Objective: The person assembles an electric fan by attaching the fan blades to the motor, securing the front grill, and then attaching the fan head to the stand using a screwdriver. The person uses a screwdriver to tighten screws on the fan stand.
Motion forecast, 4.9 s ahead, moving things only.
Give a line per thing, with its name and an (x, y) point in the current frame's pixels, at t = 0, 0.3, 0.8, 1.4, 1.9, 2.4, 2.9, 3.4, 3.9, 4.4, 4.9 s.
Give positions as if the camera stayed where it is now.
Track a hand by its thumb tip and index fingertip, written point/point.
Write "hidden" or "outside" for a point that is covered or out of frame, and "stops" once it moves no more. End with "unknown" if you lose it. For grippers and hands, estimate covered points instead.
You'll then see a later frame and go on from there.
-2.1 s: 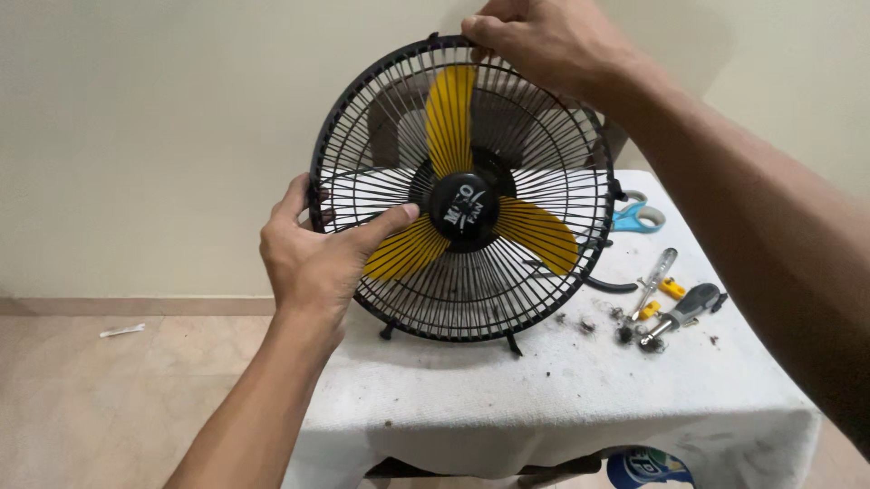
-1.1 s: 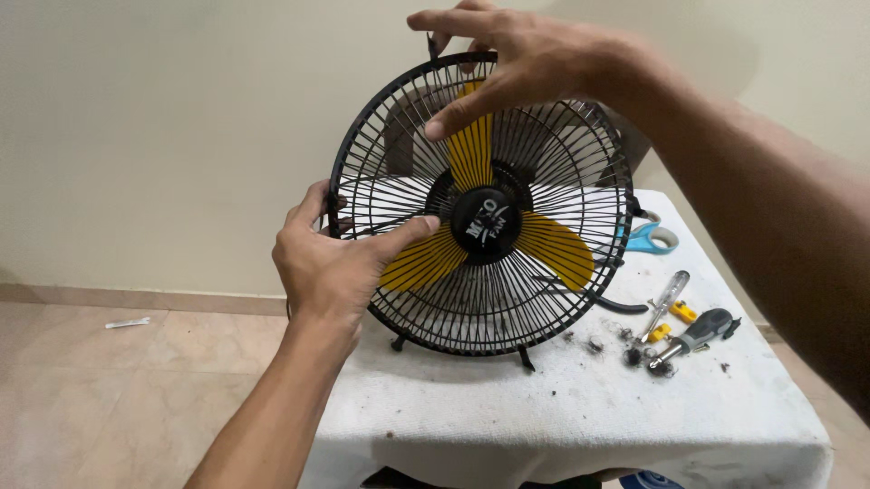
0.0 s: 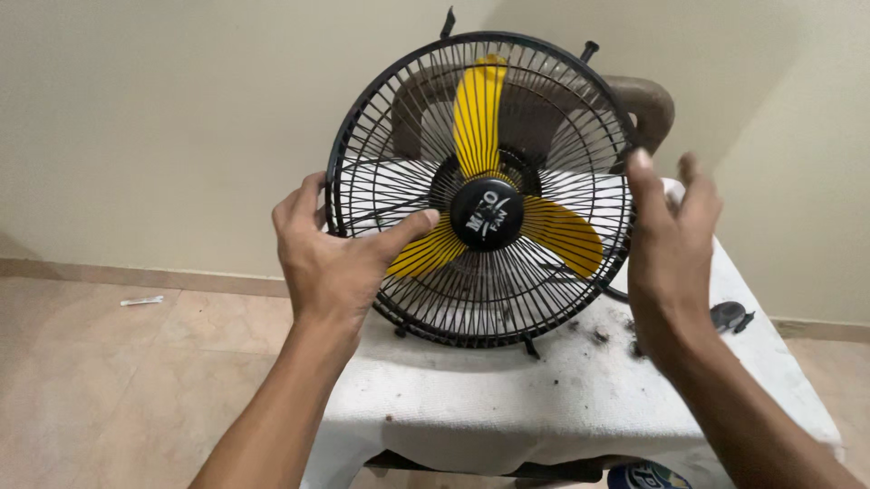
black wire front fan grill: (484, 204) (505, 198) (834, 229) (703, 285) (684, 275) (731, 343) hidden hidden hidden hidden hidden
left hand: (432, 216)/(320, 177) (465, 253)/(325, 182) (591, 224)/(521, 139) (330, 163)/(349, 211) (326, 110)/(371, 166) (626, 388)/(624, 328) outside outside outside outside unknown
right hand: (633, 152)/(677, 149) (648, 235)/(622, 232) outside/(827, 299) (821, 301)/(804, 324) (743, 315)/(767, 337) outside outside unknown

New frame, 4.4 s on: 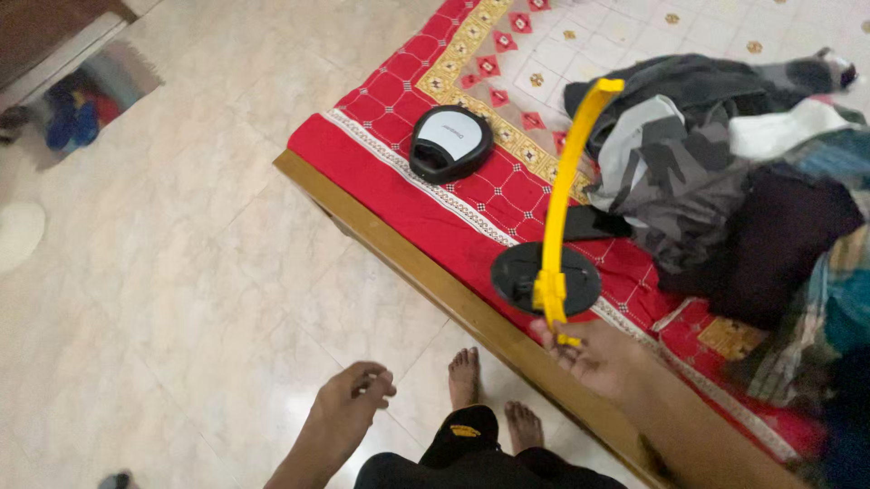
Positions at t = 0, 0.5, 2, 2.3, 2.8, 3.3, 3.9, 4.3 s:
yellow fan stand with round black base: (549, 276) outside hidden hidden hidden hidden hidden hidden
left hand: (387, 377)/(387, 378) outside unknown
right hand: (558, 324)/(547, 323) outside unknown

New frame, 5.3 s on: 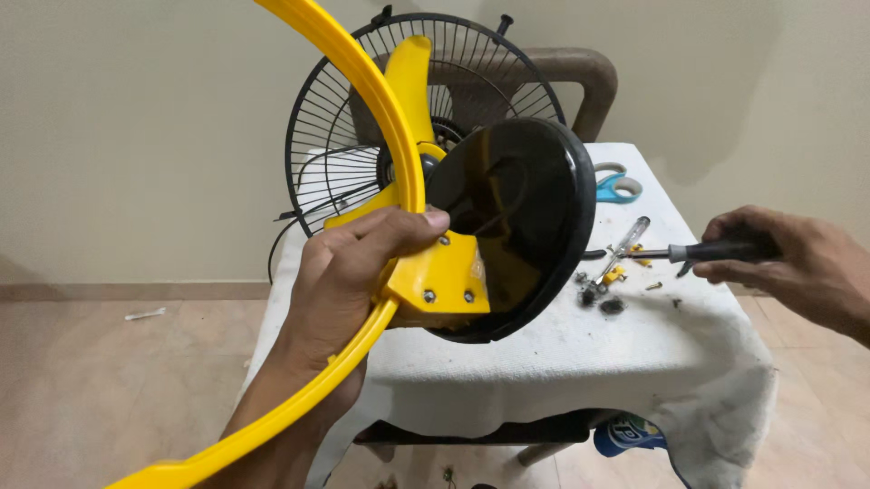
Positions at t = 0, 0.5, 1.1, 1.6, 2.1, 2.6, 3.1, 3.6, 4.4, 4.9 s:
yellow fan stand with round black base: (442, 262) (428, 266) (536, 229) (626, 301) (538, 332) (518, 295) (554, 286) (571, 295) (574, 293) (570, 286)
black and gray handled screwdriver: (707, 251) (733, 264) hidden outside (666, 216) (648, 306) (799, 376) (772, 380) (741, 380) (726, 347)
left hand: (424, 220)/(443, 233) (415, 205)/(438, 233) (485, 146)/(488, 210) (654, 368)/(632, 373) (589, 401)/(511, 340) (519, 316)/(514, 296) (564, 295)/(537, 256) (587, 304)/(549, 243) (591, 306)/(572, 248) (588, 295)/(567, 244)
right hand: (698, 267)/(708, 242) (800, 297)/(773, 276) (626, 408)/(714, 318) (786, 124)/(720, 153) (586, 188)/(560, 217) (641, 264)/(642, 308) (699, 311)/(725, 298) (683, 323)/(707, 311) (669, 326)/(692, 306) (738, 316)/(743, 318)

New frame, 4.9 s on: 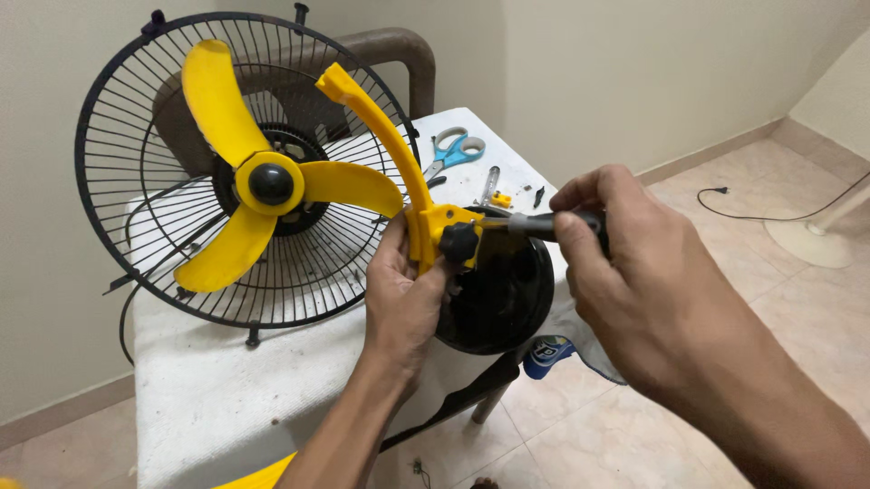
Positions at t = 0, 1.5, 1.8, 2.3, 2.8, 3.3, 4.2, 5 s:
black and gray handled screwdriver: (548, 227) (537, 223) (532, 221) (538, 214) (534, 209) (536, 220) (531, 203) (534, 208)
right hand: (574, 216)/(581, 218) (566, 189)/(571, 213) (554, 196)/(554, 202) (551, 204)/(549, 200) (532, 201)/(537, 191) (532, 209)/(527, 206) (540, 189)/(555, 184) (552, 206)/(554, 195)

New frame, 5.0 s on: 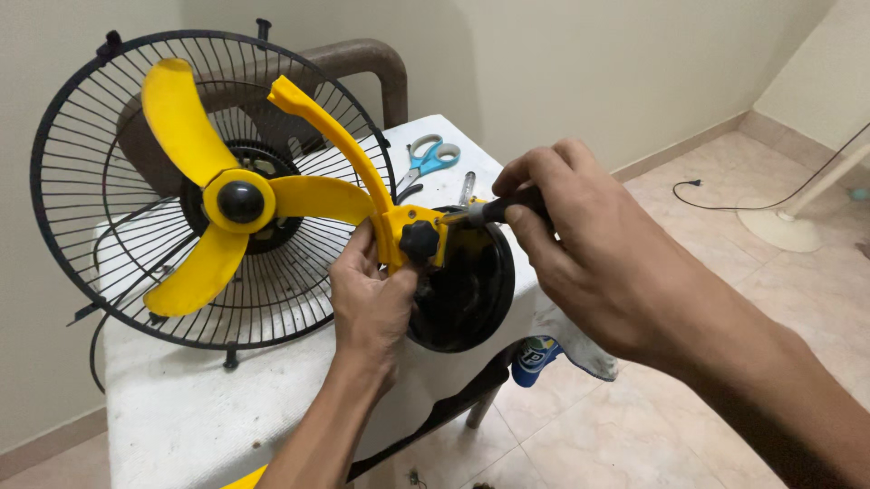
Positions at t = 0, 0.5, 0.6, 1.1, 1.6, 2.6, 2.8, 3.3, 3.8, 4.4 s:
yellow fan stand with round black base: (416, 238) (435, 217) (435, 218) (435, 221) (435, 227) (438, 223) (436, 222) (433, 225) (428, 214) (434, 220)
black and gray handled screwdriver: (498, 209) (493, 200) (481, 199) (474, 206) (461, 208) (491, 214) (493, 206) (508, 209) (507, 195) (508, 195)
left hand: (434, 242)/(409, 209) (460, 210)/(438, 190) (459, 213)/(437, 192) (454, 225)/(432, 195) (453, 228)/(431, 200) (451, 226)/(431, 194) (453, 228)/(431, 195) (452, 231)/(426, 198) (449, 223)/(428, 199) (454, 228)/(431, 198)
right hand: (513, 207)/(516, 195) (509, 205)/(513, 190) (504, 217)/(511, 202) (505, 220)/(507, 217) (505, 234)/(512, 216) (522, 225)/(507, 231) (510, 241)/(516, 221) (530, 219)/(524, 237) (500, 208)/(525, 223) (484, 178)/(469, 170)

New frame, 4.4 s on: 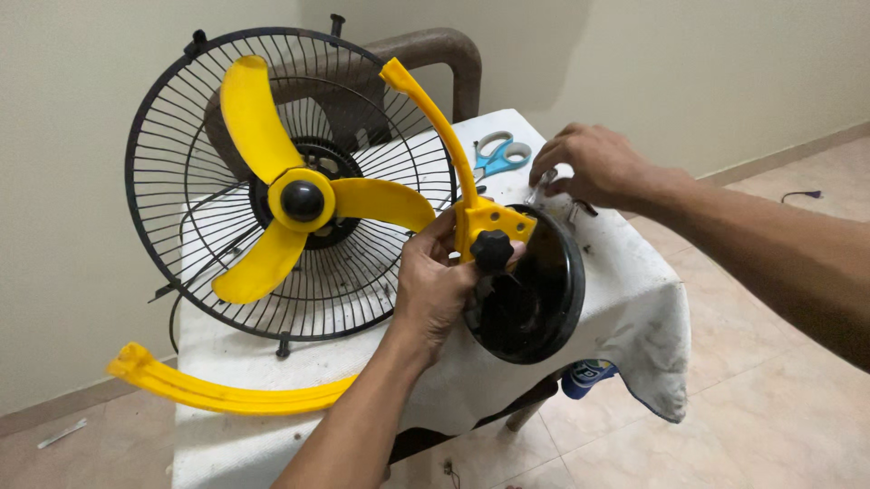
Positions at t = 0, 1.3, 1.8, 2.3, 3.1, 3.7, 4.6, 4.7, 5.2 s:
yellow fan stand with round black base: (492, 238) (495, 236) (509, 243) (510, 245) (491, 238) (489, 239) (465, 218) (464, 213) (461, 209)
black and gray handled screwdriver: (578, 202) (578, 202) (578, 202) (578, 202) (578, 202) (578, 208) (579, 218) (561, 249) (521, 249)
clear handled screwdriver: (542, 186) (604, 298) (583, 285) (601, 307) (568, 281) hidden hidden hidden hidden
left hand: (513, 251)/(491, 212) (524, 247)/(503, 220) (531, 259)/(517, 218) (525, 260)/(505, 217) (515, 250)/(493, 217) (508, 253)/(494, 223) (468, 227)/(475, 211) (467, 222)/(474, 211) (454, 229)/(469, 205)
right hand: (549, 189)/(533, 179) (603, 311)/(612, 318) (583, 281)/(587, 336) (604, 277)/(572, 330) (562, 267)/(570, 281) (545, 204)/(536, 226) (605, 209)/(595, 213) (561, 234)/(571, 231) (497, 256)/(516, 221)

